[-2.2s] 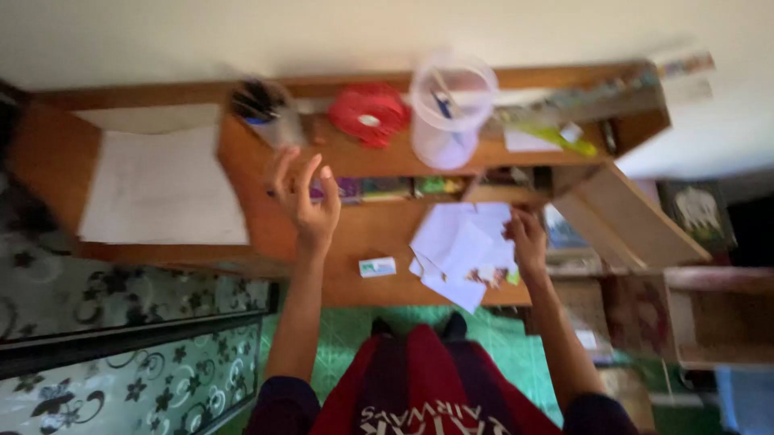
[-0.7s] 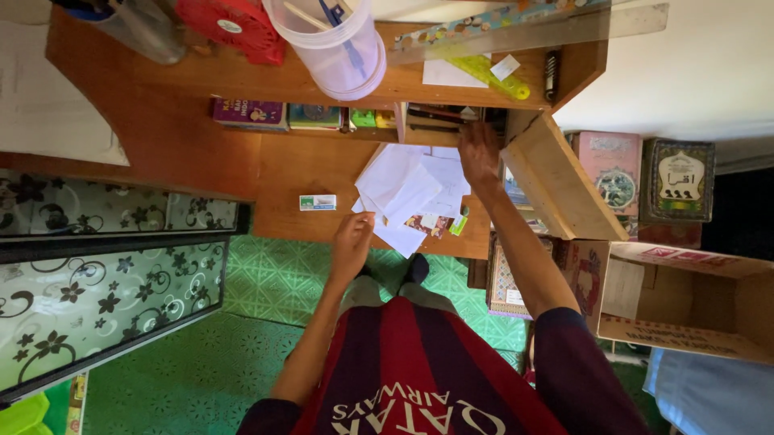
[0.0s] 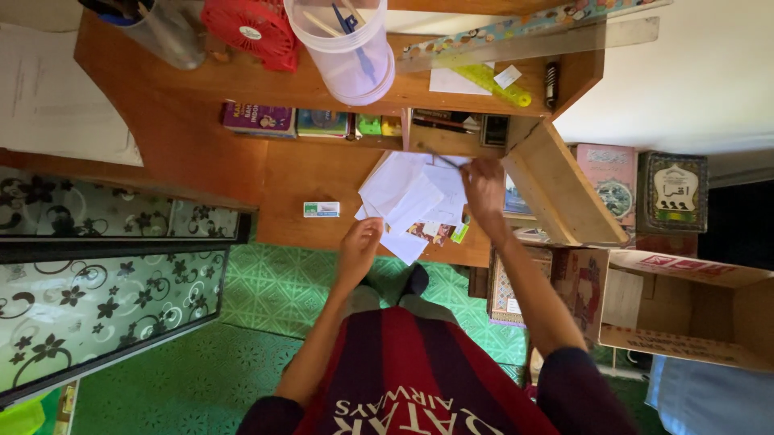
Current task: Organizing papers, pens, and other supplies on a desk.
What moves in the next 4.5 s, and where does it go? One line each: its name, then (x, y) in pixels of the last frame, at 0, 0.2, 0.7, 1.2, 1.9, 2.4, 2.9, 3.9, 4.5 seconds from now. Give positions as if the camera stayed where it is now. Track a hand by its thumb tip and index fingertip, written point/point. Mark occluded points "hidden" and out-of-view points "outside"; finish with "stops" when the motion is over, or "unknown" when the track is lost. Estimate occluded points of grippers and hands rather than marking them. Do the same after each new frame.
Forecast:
slim dark pen with clear cap: (443, 160) (423, 182) (410, 202) (329, 193) (200, 136) outside outside hidden hidden
left hand: (379, 230)/(379, 221) (394, 213)/(386, 193) (402, 200)/(402, 193) (326, 189)/(317, 166) (192, 129)/(191, 114) outside outside (246, 117)/(230, 102) (337, 191)/(333, 182)
right hand: (463, 169)/(465, 166) (445, 196)/(448, 191) (429, 216)/(433, 205) (431, 189)/(436, 180) (395, 132)/(401, 124) (382, 143)/(388, 133) (394, 149)/(401, 142) (433, 148)/(440, 143) (445, 134)/(441, 121)

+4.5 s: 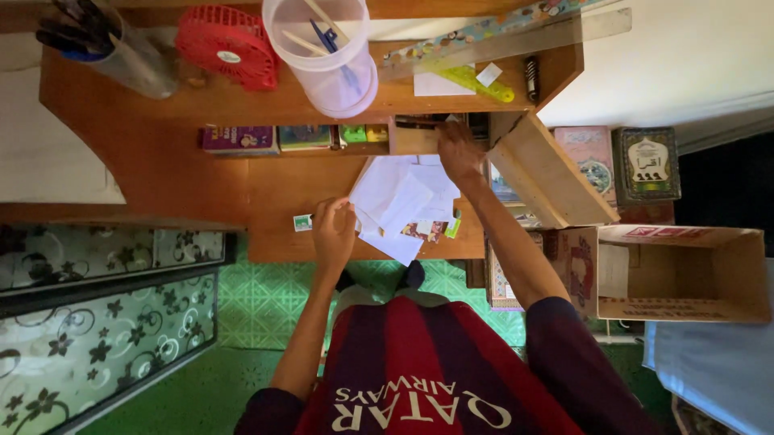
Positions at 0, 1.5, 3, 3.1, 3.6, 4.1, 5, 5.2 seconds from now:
black capped pen: (418, 126) (426, 152) (238, 149) (203, 133) outside outside outside hidden
left hand: (353, 208)/(347, 199) (394, 202)/(386, 186) (235, 147)/(230, 136) (199, 129)/(192, 115) outside outside outside outside
right hand: (444, 138)/(439, 126) (440, 164)/(444, 157) (373, 140)/(378, 130) (363, 136)/(368, 126) (326, 126)/(331, 115) (324, 129)/(330, 118) (327, 135)/(333, 125) (340, 138)/(346, 130)

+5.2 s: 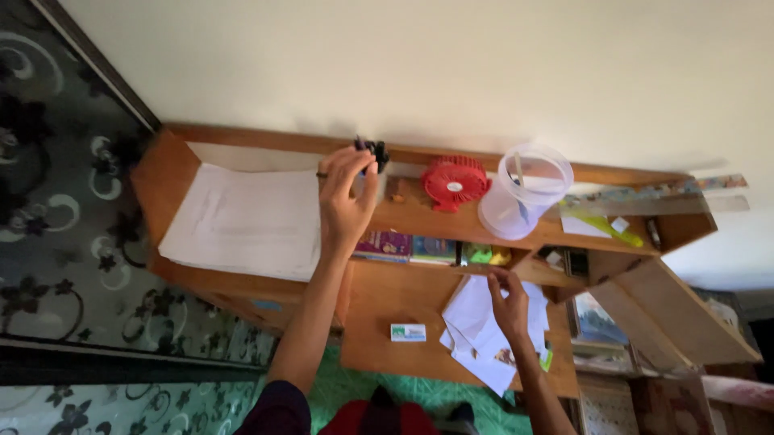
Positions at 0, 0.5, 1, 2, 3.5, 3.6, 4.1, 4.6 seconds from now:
orange pencil with white ends: (528, 265) (528, 265) (528, 265) (527, 268) (517, 337) (516, 337) (516, 348) (509, 341)
left hand: (372, 163)/(370, 156) (458, 258)/(456, 257) (483, 300)/(478, 296) (494, 312)/(487, 309) (515, 328)/(512, 326) (514, 328)/(511, 327) (514, 339)/(513, 341) (506, 335)/(504, 332)
right hand: (490, 277)/(493, 271) (553, 292)/(555, 289) (566, 276)/(564, 268) (554, 284)/(559, 278) (551, 349)/(546, 346) (551, 350)/(543, 347) (550, 356)/(539, 361) (544, 349)/(532, 355)

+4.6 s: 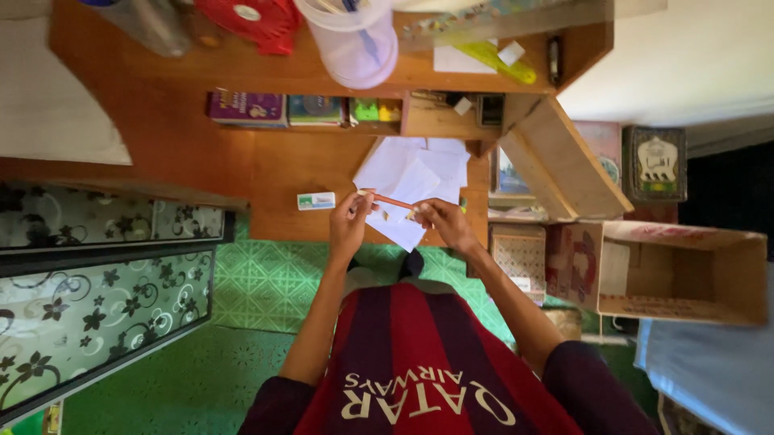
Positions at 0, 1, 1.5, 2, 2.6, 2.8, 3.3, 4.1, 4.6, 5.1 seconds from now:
orange pencil with white ends: (391, 201) (110, 41) outside outside outside outside outside hidden hidden hidden
left hand: (369, 196)/(373, 192) (79, 27)/outside outside outside outside outside (99, 11)/outside (305, 181)/(305, 176) (336, 192)/(334, 191) (345, 194)/(344, 192)
right hand: (422, 205)/(415, 212) (400, 115)/(393, 110) (368, 95)/(363, 91) (372, 110)/(366, 107) (376, 121)/(372, 118) (377, 124)/(371, 121) (389, 143)/(384, 144) (464, 190)/(458, 191) (464, 200)/(461, 201) (452, 210)/(466, 205)

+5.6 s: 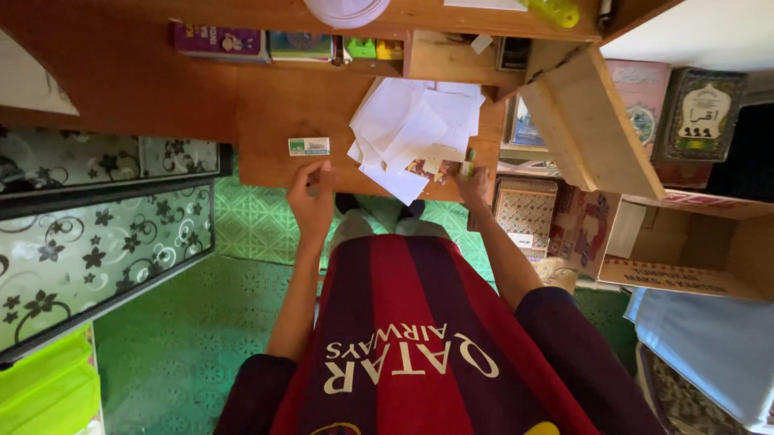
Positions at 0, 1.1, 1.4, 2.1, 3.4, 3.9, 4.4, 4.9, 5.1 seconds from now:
small lime-green box: (466, 169) (469, 66) (469, 66) (466, 58) stops
white and green staples box: (308, 146) (308, 146) (308, 146) (308, 146) (322, 159) (327, 156) (383, 140) (435, 77) (436, 64)
left hand: (328, 166)/(326, 164) (315, 181)/(317, 176) (317, 179)/(319, 175) (327, 159)/(318, 149) (312, 167)/(304, 152) (308, 160)/(309, 153) (361, 142)/(364, 137) (410, 98)/(405, 84) (419, 92)/(408, 75)
right hand: (453, 172)/(474, 170) (480, 71)/(471, 45) (480, 76)/(469, 49) (454, 103)/(460, 81) (340, 169)/(337, 145) (340, 167)/(339, 143) (396, 157)/(400, 128) (448, 95)/(460, 61) (451, 81)/(461, 46)

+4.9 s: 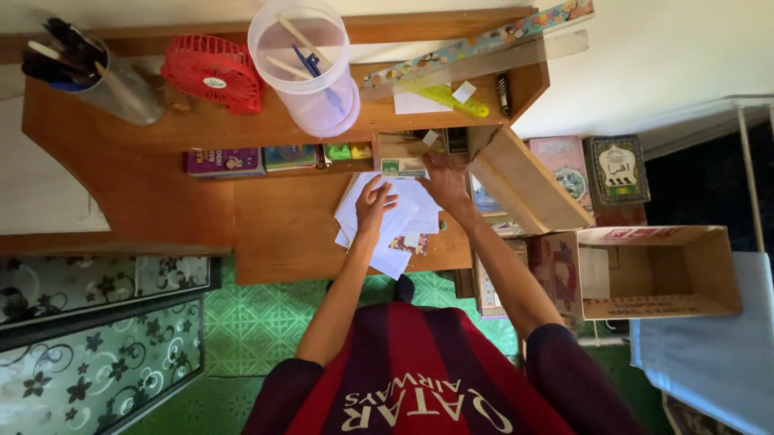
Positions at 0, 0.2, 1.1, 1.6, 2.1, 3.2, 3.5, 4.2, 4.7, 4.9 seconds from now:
white and green staples box: (403, 167) (402, 157) (401, 158) (401, 159) (396, 145) stops
long clear ruler: (476, 66) (476, 66) (476, 66) (476, 66) (476, 66) (465, 48) (474, 46) outside outside outside
left hand: (386, 185)/(380, 175) (392, 180)/(381, 168) (398, 180)/(383, 168) (391, 188)/(382, 174) (390, 191)/(384, 176) (380, 162)/(380, 148) (371, 162)/(370, 149) (309, 151)/(311, 141) (285, 142)/(290, 130) (280, 146)/(288, 134)
right hand: (416, 179)/(420, 152) (416, 168)/(419, 142) (415, 168)/(414, 142) (418, 170)/(419, 146) (413, 172)/(415, 157) (459, 46)/(449, 68) (470, 48)/(460, 65) outside outside outside

